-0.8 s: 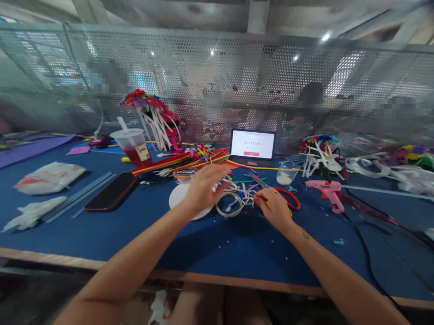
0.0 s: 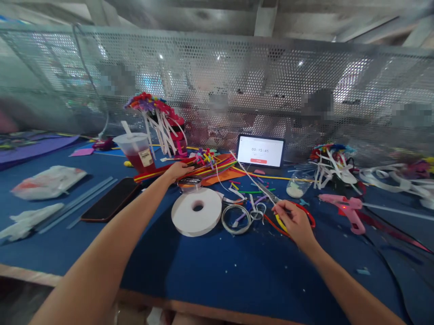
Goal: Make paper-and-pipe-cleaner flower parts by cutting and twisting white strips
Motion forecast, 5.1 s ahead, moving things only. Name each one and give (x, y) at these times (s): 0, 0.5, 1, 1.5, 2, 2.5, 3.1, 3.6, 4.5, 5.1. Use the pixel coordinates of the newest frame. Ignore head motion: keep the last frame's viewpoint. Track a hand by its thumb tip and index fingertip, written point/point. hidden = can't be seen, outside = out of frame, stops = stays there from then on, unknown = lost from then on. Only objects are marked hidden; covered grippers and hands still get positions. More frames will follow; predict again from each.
thin white wrapped stem: (254, 181) (254, 180) (254, 179) (255, 181) (257, 177) (257, 177) (255, 181) (261, 174) stops
bunch of colourful pipe-cleaner flowers: (203, 159) (181, 126) (164, 101) (178, 103) (194, 124) (192, 138) (203, 148) (210, 163) (221, 178) (221, 178)
left hand: (196, 170)/(189, 175) (182, 146)/(181, 147) (182, 134)/(181, 133) (185, 138)/(187, 131) (185, 150)/(187, 151) (190, 154)/(188, 156) (198, 162)/(197, 163) (198, 173)/(202, 167) (204, 167)/(202, 164) (205, 156)/(203, 154)

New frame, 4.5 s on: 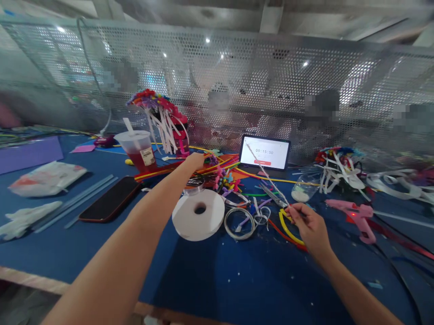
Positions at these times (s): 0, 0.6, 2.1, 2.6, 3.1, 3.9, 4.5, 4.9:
thin white wrapped stem: (267, 176) (267, 174) (269, 174) (266, 177) (258, 199) (267, 224) (263, 220) (247, 205)
left hand: (206, 166)/(205, 163) (208, 156)/(206, 154) (103, 135)/(104, 130) (180, 246)/(186, 244) (237, 294)/(243, 285) (259, 227)/(258, 228) (257, 226)/(258, 210) (230, 203)/(235, 204)
right hand: (289, 209)/(286, 212) (290, 208)/(286, 212) (290, 209)/(287, 212) (289, 211)/(286, 213) (283, 217)/(281, 221) (276, 228)/(275, 232) (283, 222)/(279, 225) (288, 215)/(281, 208)

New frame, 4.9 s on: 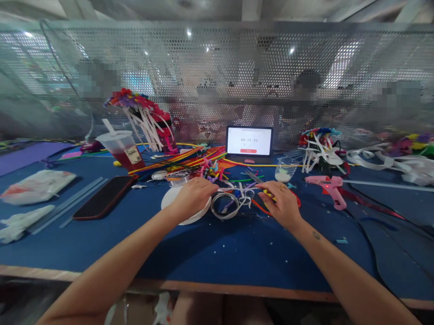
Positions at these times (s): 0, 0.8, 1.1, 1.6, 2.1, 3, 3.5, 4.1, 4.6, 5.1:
thin white wrapped stem: (227, 189) (213, 174) (214, 179) (222, 189) (221, 193) (215, 195) stops
left hand: (211, 189)/(217, 190) (201, 177)/(203, 177) (201, 181)/(203, 182) (212, 192)/(213, 191) (213, 192)/(212, 193) unknown
right hand: (262, 193)/(258, 187) (257, 196)/(271, 209) (258, 196)/(268, 208) (256, 199)/(263, 209) (255, 201)/(262, 210) (251, 207)/(260, 217) (251, 207)/(260, 216) (251, 208)/(261, 218) stops

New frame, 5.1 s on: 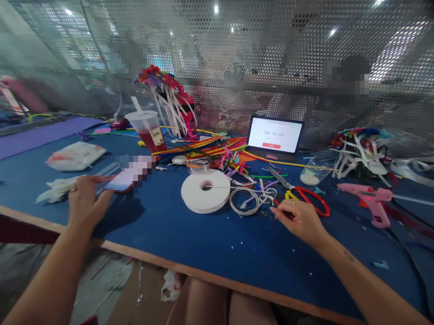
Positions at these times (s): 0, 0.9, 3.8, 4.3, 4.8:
thin white wrapped stem: (234, 188) (234, 188) (247, 183) (247, 186) (242, 151)
left hand: (114, 189)/(104, 178) (126, 191)/(115, 180) (249, 184)/(245, 179) (240, 187)/(240, 187) (230, 167)/(230, 166)

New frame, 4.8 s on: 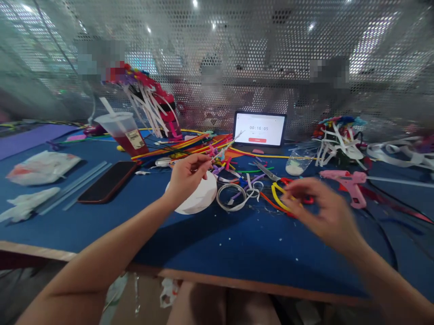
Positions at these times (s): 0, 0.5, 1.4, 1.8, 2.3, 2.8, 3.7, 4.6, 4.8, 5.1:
thin white wrapped stem: (225, 148) (225, 160) (231, 173) (238, 181) (240, 172) (227, 172) (216, 175) (221, 191) (218, 195) (214, 203)
coil of silver wire: (231, 197) (230, 195) (248, 162) (242, 162) stops
scissors with red and yellow handles: (279, 184) (279, 184) (279, 184) (279, 184) (279, 184) (279, 184) (282, 186) (279, 198) (267, 207) (256, 213)
left hand: (211, 165)/(212, 164) (204, 172)/(207, 170) (213, 181)/(216, 179) (217, 187)/(222, 181) (208, 171)/(199, 153) (208, 170)/(209, 169) (203, 167)/(202, 169) (206, 171)/(203, 174) (207, 172)/(203, 176) (209, 174)/(206, 179)
right hand: (276, 202)/(271, 192) (238, 204)/(238, 203) (247, 171)/(246, 163) (257, 176)/(256, 183) (276, 167)/(274, 173) (260, 178)/(259, 186) (285, 195)/(293, 189) (278, 227)/(268, 186) (270, 243)/(258, 194) (260, 246)/(254, 205)

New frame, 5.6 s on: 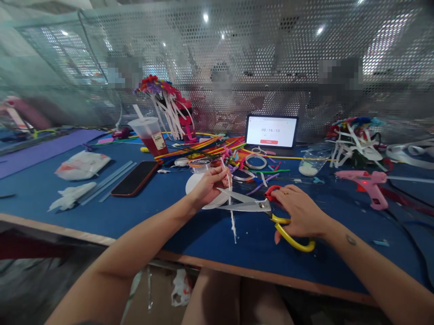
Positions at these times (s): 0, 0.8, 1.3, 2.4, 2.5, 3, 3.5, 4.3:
thin white wrapped stem: (231, 201) (230, 201) (231, 199) (231, 201) (231, 201) (231, 199) (227, 197) (221, 200)
scissors with red and yellow handles: (270, 209) (269, 212) (278, 201) (271, 211) (272, 212) (274, 207) (276, 204) (261, 209)
right hand: (272, 239)/(270, 204) (272, 239)/(274, 206) (272, 223)/(277, 201) (274, 240)/(273, 202) (274, 237)/(274, 202) (272, 225)/(280, 203) (272, 238)/(273, 200) (255, 231)/(261, 207)

